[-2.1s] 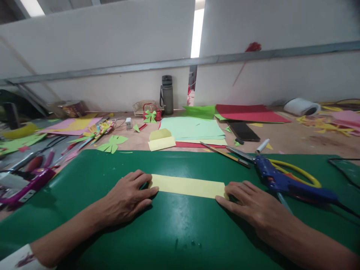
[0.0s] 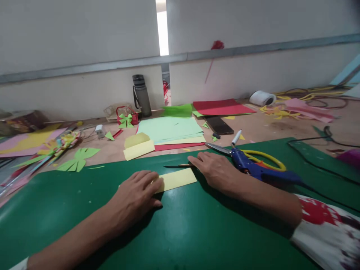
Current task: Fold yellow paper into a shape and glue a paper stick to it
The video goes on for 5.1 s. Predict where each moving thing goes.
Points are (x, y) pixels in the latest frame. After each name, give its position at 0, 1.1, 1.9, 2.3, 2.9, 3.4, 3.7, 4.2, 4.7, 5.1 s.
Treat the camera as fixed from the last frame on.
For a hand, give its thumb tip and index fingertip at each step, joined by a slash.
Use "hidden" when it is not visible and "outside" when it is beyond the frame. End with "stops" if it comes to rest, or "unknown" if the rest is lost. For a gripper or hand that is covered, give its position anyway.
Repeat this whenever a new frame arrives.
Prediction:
folded yellow paper strip: (163, 182) (151, 179) (151, 177) (152, 177) (149, 175) (147, 179) (146, 179) (146, 179) (144, 180) (144, 195)
slim craft knife: (187, 166) (192, 165) (200, 167) (204, 169) (201, 175) (201, 171) (201, 168) (203, 168) (202, 173) (201, 176)
left hand: (160, 198)/(161, 184) (147, 185)/(145, 189) (151, 181)/(160, 177) (151, 182)/(160, 177) (166, 180)/(170, 162) (164, 180)/(173, 171) (163, 180)/(174, 172) (164, 180)/(174, 170) (159, 172)/(168, 163) (159, 169)/(166, 164)
right hand: (207, 166)/(191, 161) (200, 170)/(190, 164) unknown

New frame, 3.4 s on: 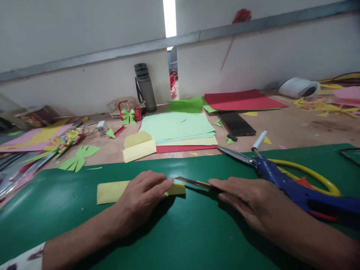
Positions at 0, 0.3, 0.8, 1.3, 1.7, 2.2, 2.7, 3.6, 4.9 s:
folded yellow paper strip: (142, 191) (141, 192) (141, 191) (139, 191) (138, 209) (142, 207) (147, 204) (151, 201) (150, 202)
slim craft knife: (209, 186) (210, 182) (213, 183) (210, 187) (209, 192) (209, 191) (210, 188) (208, 191) (194, 200)
left hand: (163, 193)/(174, 184) (162, 192)/(175, 185) (163, 192)/(175, 182) (157, 183)/(168, 172) (158, 178)/(167, 172) (160, 213)/(171, 191) (165, 206)/(179, 188) (157, 196)/(178, 184) (159, 196)/(178, 184)
right hand: (220, 193)/(209, 190) (225, 190)/(208, 182) (232, 189)/(215, 184) (224, 193)/(212, 188) (220, 197)/(208, 193) (220, 192)/(210, 193) (218, 189)/(210, 190) (217, 193)/(213, 197) (205, 200)/(199, 204)

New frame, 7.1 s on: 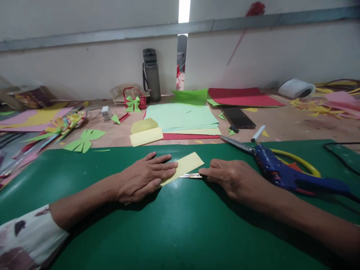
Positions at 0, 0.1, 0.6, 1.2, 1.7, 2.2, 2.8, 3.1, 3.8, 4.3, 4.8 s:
slim craft knife: (200, 176) (201, 176) (194, 177) (194, 177) (190, 179) (185, 184) (170, 188) (166, 191) (163, 192) (154, 197) (151, 211)
right hand: (212, 175)/(206, 181) (209, 176)/(206, 182) (202, 177)/(197, 181) (202, 177)/(196, 179) (202, 179)/(192, 181) (194, 183)/(187, 187) (179, 187)/(174, 190) (175, 189)/(170, 193) (172, 190)/(166, 192) (164, 195)/(162, 201) (166, 210)/(162, 217)

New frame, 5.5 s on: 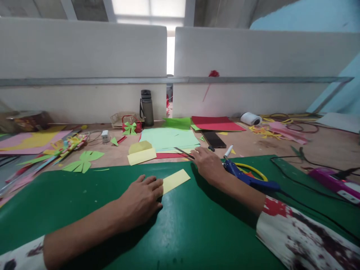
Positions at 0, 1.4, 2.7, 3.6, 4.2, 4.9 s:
folded yellow paper strip: (163, 186) (165, 173) (162, 191) (161, 193) stops
flat yellow paper strip: hidden (170, 154) (165, 170) stops
left hand: (159, 201)/(165, 191) (159, 179)/(159, 180) (158, 195)/(160, 198) (155, 192)/(153, 203) (156, 192)/(150, 202) (156, 190)/(148, 201)
right hand: (196, 160)/(190, 156) (193, 162)/(188, 161) (187, 188)/(183, 195) (182, 191)/(186, 197) (184, 190)/(188, 197) (186, 189)/(190, 197)

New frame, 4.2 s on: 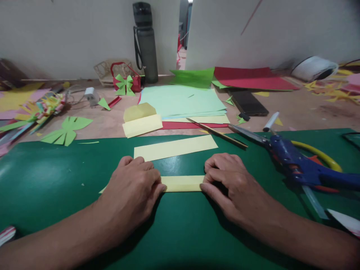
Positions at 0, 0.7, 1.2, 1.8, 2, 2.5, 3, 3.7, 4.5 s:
folded yellow paper strip: (168, 184) (168, 183) (168, 184) (164, 184) (163, 183) (162, 184) (163, 186) (168, 184) (177, 193)
left hand: (164, 181)/(155, 192) (162, 177)/(152, 190) (162, 177)/(152, 191) (159, 184)/(182, 183) (162, 187)/(184, 184) (161, 191)/(179, 190) (164, 190)/(179, 188) (168, 191)/(185, 187) (158, 192)/(155, 201)
right hand: (205, 180)/(212, 191) (207, 178)/(215, 191) (211, 179)/(217, 191) (206, 189)/(183, 182) (201, 194)/(183, 184) (226, 196)/(206, 186) (231, 200)/(210, 185) (263, 186)/(224, 176) (200, 190)/(200, 202)

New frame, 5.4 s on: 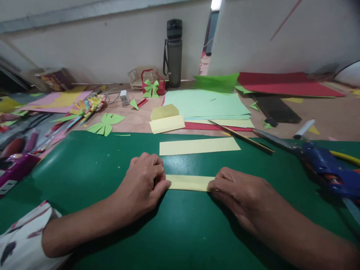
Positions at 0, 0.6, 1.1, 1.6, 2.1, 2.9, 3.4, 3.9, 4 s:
folded yellow paper strip: (196, 183) (195, 183) (203, 183) (206, 184) (205, 183) (210, 177) (213, 173) (206, 167) (209, 169)
left hand: (167, 177)/(161, 186) (164, 178)/(160, 186) (171, 185)/(197, 185) (173, 189)/(196, 191) (122, 184)/(148, 185) (198, 175)/(191, 180) (207, 181)/(211, 168) (195, 164)/(193, 176) (197, 165)/(194, 178)
right hand: (216, 189)/(217, 200) (217, 191)/(214, 198) (231, 195)/(207, 195) (224, 206)/(203, 194) (235, 197)/(213, 192) (228, 182)/(225, 187) (236, 177)/(227, 182) (221, 172)/(219, 173) (221, 171)/(220, 175)

